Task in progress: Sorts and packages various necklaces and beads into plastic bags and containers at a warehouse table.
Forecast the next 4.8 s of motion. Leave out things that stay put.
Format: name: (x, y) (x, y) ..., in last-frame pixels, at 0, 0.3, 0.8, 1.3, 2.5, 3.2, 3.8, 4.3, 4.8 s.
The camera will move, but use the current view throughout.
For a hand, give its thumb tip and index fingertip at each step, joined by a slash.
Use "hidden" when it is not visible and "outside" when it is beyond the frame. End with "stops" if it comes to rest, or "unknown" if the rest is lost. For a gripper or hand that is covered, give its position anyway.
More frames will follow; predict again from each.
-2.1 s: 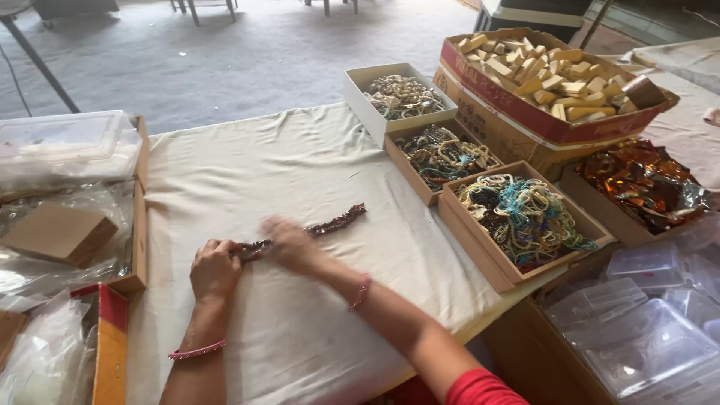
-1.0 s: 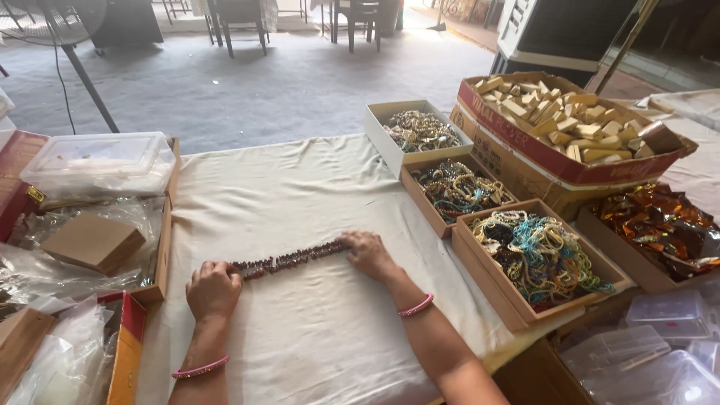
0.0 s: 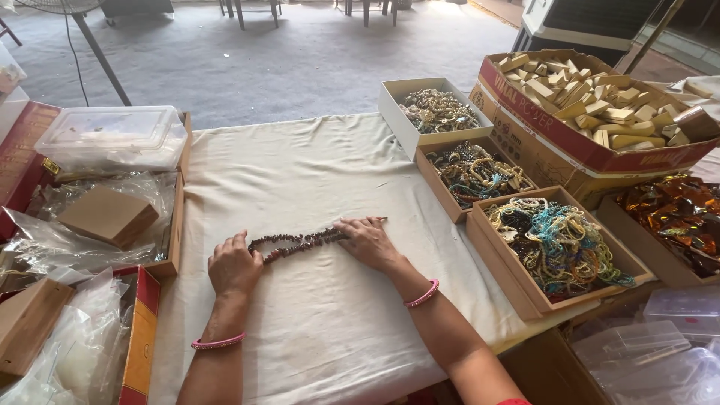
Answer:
dark brown beaded necklace: (308, 241) (302, 249) (316, 247) (324, 224) (305, 243) (314, 233) (313, 230) (315, 228) (304, 227)
left hand: (254, 252)/(243, 235) (255, 249)/(248, 246) (275, 238)/(278, 228) (285, 198)/(286, 182) (255, 248)/(252, 235) (258, 240)/(264, 238) (261, 237)/(266, 234) (262, 232)/(264, 232) (250, 217)/(246, 218)
right hand: (341, 242)/(336, 223) (353, 244)/(346, 231) (346, 236)/(340, 214) (340, 242)/(332, 234) (324, 252)/(323, 226) (360, 221)/(358, 204) (356, 226)/(356, 207) (338, 214)/(335, 200) (326, 234)/(315, 221)

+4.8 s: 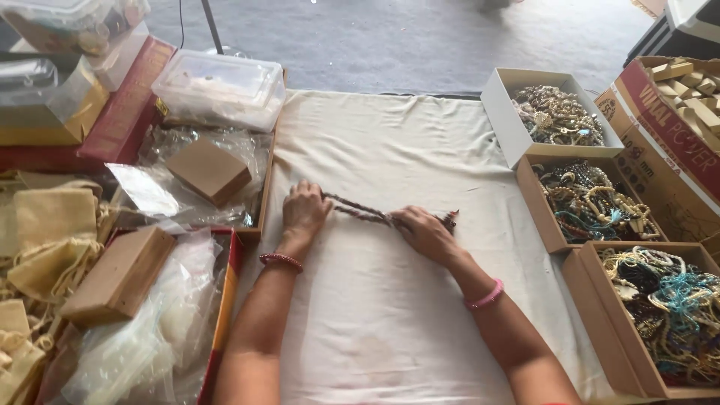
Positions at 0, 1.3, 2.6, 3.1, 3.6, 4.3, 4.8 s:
dark brown beaded necklace: (377, 216) (421, 203) (410, 234) (396, 201) (350, 182) (390, 205) (361, 186)
left hand: (323, 196)/(318, 195) (387, 217)/(377, 219) (376, 177)/(376, 168) (384, 184)/(397, 199) (348, 162)/(351, 156) (380, 181)/(395, 197) (378, 179)/(354, 191)
right hand: (400, 229)/(391, 214) (486, 184)/(495, 187) (378, 223)/(378, 213) (405, 185)/(399, 183) (363, 239)/(369, 235) (407, 184)/(397, 191) (384, 215)/(380, 212)

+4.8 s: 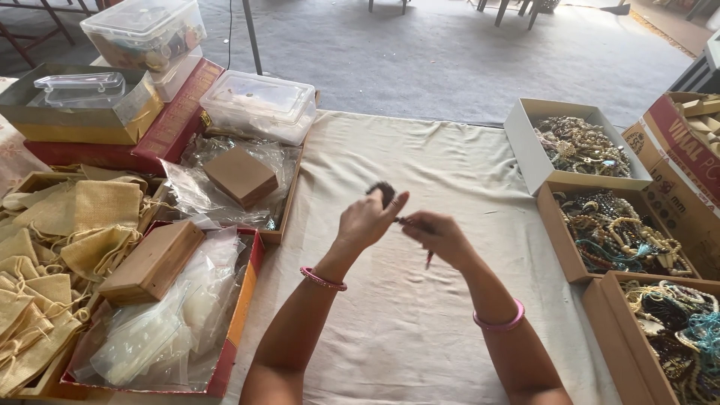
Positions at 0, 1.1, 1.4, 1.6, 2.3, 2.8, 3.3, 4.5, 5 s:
dark brown beaded necklace: (388, 200) (409, 223) (410, 218) (417, 224) (408, 236) (407, 234) (434, 230) (434, 233) (409, 247)
small clear plastic bag: hidden hidden hidden hidden hidden hidden (381, 229) (396, 236) (379, 240)
left hand: (405, 194)/(381, 206) (420, 229)/(417, 231) (424, 224)/(404, 219) (421, 230)/(404, 227) (175, 158)/(167, 172) (195, 119)/(187, 127) (371, 183)/(373, 184) (379, 242)/(381, 241) (380, 231)/(371, 236)
right hand: (407, 231)/(404, 227) (434, 210)/(416, 199) (428, 215)/(401, 212) (427, 218)/(400, 218) (432, 215)/(398, 216) (432, 213)/(398, 216) (461, 216)/(443, 213) (457, 216)/(441, 213) (417, 229)/(404, 225)

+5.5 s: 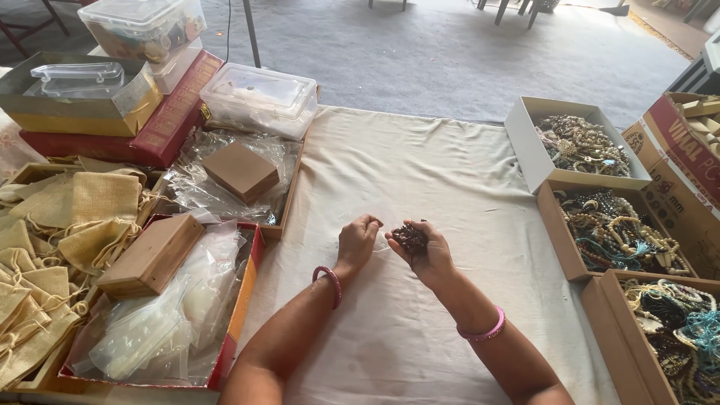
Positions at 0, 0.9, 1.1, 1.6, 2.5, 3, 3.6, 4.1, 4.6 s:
dark brown beaded necklace: (411, 239) (391, 222) (381, 217) (369, 215) (356, 229) (386, 240) (391, 245) (388, 245) (384, 234)
small clear plastic bag: (381, 239) (383, 235) (380, 227) (372, 215) (360, 220) (390, 233) (397, 233) (394, 238) (389, 228)
left hand: (375, 222)/(379, 224) (374, 230)/(384, 212) (366, 226)/(373, 204) (357, 208)/(371, 189) (341, 204)/(364, 198) (383, 217)/(380, 215) (389, 234)/(385, 229) (382, 230)/(385, 223) (382, 251)/(359, 233)
right hand: (415, 222)/(407, 225) (410, 205)/(389, 212) (394, 210)/(389, 213) (377, 206)/(381, 192) (383, 227)/(382, 221) (409, 227)/(401, 214) (399, 256)/(394, 252) (410, 246)/(388, 233) (417, 232)/(424, 228)

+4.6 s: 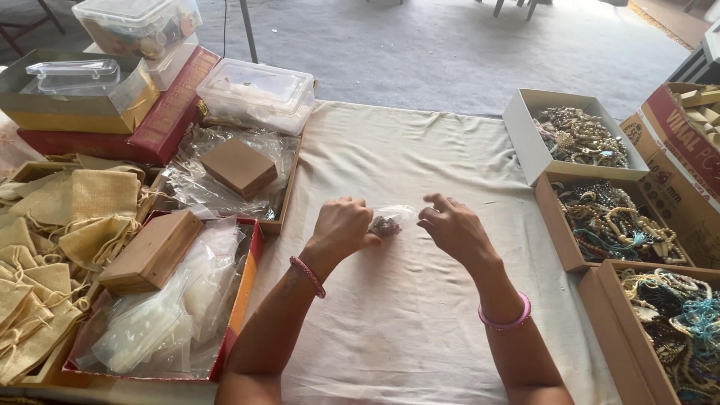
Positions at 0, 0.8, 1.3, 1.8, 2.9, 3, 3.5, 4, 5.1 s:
dark brown beaded necklace: (384, 226) (383, 245) (386, 229) (383, 233) (373, 233) stops
small clear plastic bag: (389, 220) (384, 236) (387, 228) (383, 229) (371, 225) stops
small clear lilac plastic box: hidden hidden hidden hidden hidden hidden outside (314, 322) (300, 268)
left hand: (383, 243)/(359, 226) (371, 207)/(370, 179) (369, 211)/(370, 210) (372, 217)/(368, 198) outside outside outside (300, 315)/(289, 285) (113, 166)/(112, 156)
right hand: (417, 224)/(424, 219) (407, 226)/(407, 224) (407, 222)/(407, 234) (386, 246)/(384, 217) (386, 243)/(386, 210) (387, 242)/(387, 209) (387, 247)/(387, 214) (387, 252)/(388, 220) (389, 255)/(389, 223)

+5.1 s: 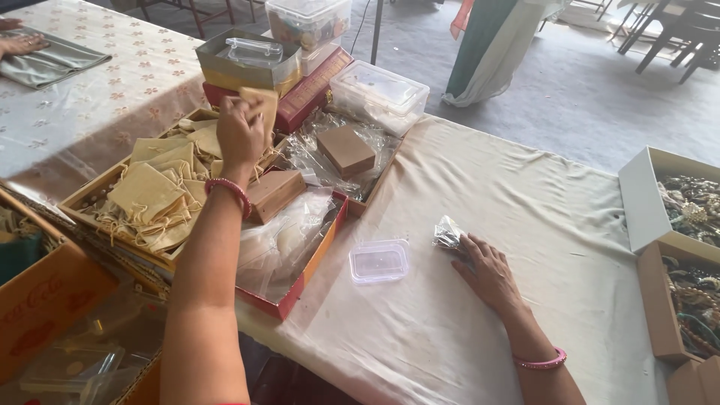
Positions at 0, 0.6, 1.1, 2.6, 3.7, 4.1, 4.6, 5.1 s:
dark brown beaded necklace: (449, 240) (449, 240) (484, 250) (478, 262) (478, 262) (474, 255) (493, 242) (480, 251)
small clear plastic bag: (448, 234) (448, 234) (483, 241) (483, 252) (483, 252) (477, 247) (492, 242) (480, 249)
beige drawstring pouch: (260, 113) (455, 289) (452, 221) (439, 220) stops
white cloth: hidden hidden hidden (581, 131) (604, 286) (612, 289) stops
left hand: (264, 117)/(266, 109) (468, 279)/(465, 277) (445, 223)/(447, 198) (468, 269)/(485, 238) (471, 291)/(484, 250) (473, 275)/(470, 231) (475, 249)/(469, 233) (472, 251)/(482, 233)
right hand: (455, 264)/(464, 235) (463, 252)/(476, 238) (491, 240)/(498, 237) (546, 179)/(534, 174) (625, 288)/(636, 294) (485, 251)/(505, 244) (494, 254)/(515, 232) (492, 256)/(501, 231)

